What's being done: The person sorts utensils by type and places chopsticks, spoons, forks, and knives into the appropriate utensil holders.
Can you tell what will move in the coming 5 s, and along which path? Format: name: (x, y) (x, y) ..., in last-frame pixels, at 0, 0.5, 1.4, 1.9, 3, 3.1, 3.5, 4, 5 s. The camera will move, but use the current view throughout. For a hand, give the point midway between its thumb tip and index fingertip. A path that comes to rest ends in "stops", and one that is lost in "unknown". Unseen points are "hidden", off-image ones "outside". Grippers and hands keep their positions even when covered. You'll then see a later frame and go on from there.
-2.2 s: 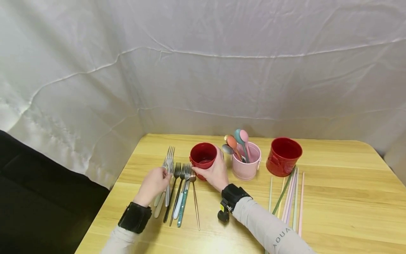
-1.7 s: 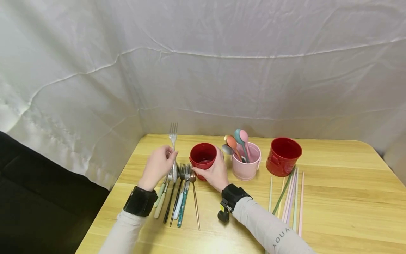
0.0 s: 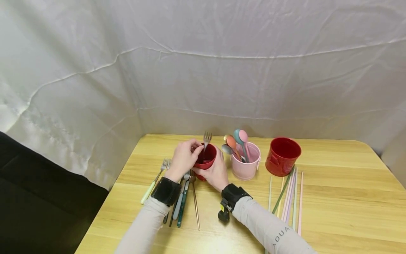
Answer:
left hand: (204, 147) (193, 152) (180, 171) (173, 180) (165, 184) (165, 183) (166, 183) (166, 184) (163, 179)

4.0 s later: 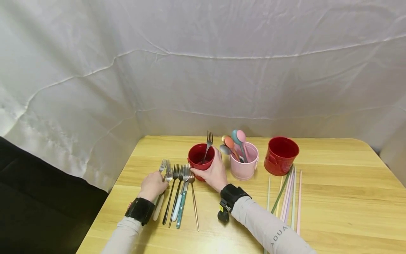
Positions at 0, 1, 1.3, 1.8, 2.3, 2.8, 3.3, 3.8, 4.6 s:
fork with pale green handle: (162, 182) (159, 179) (161, 173) (169, 153) (179, 131) (192, 135) (207, 149) stops
left hand: (165, 185) (162, 180) (164, 173) (172, 152) (182, 132) (194, 134) (195, 144) (185, 155) (165, 176)

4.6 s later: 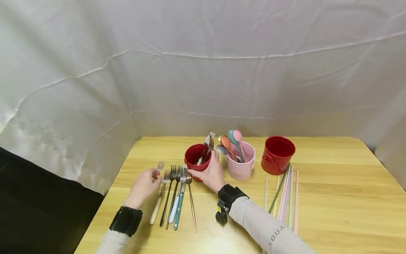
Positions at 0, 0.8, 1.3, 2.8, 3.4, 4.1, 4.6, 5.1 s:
fork with pale green handle: (151, 182) (151, 182) (152, 183) (152, 182) (152, 183) (151, 177) (157, 162) (162, 145)
left hand: (162, 177) (152, 187) (153, 185) (155, 184) (155, 182) (154, 175) (160, 160) (165, 146)

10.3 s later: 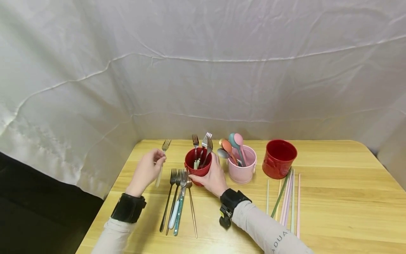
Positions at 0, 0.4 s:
fork with cream handle: (162, 163) (165, 138)
left hand: (166, 158) (168, 134)

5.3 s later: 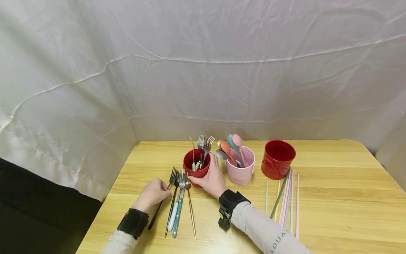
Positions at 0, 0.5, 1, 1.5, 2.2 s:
black fork: (163, 198) (161, 195) (162, 186) (165, 169) (179, 136)
left hand: (168, 194) (166, 188) (166, 180) (169, 162) (182, 134)

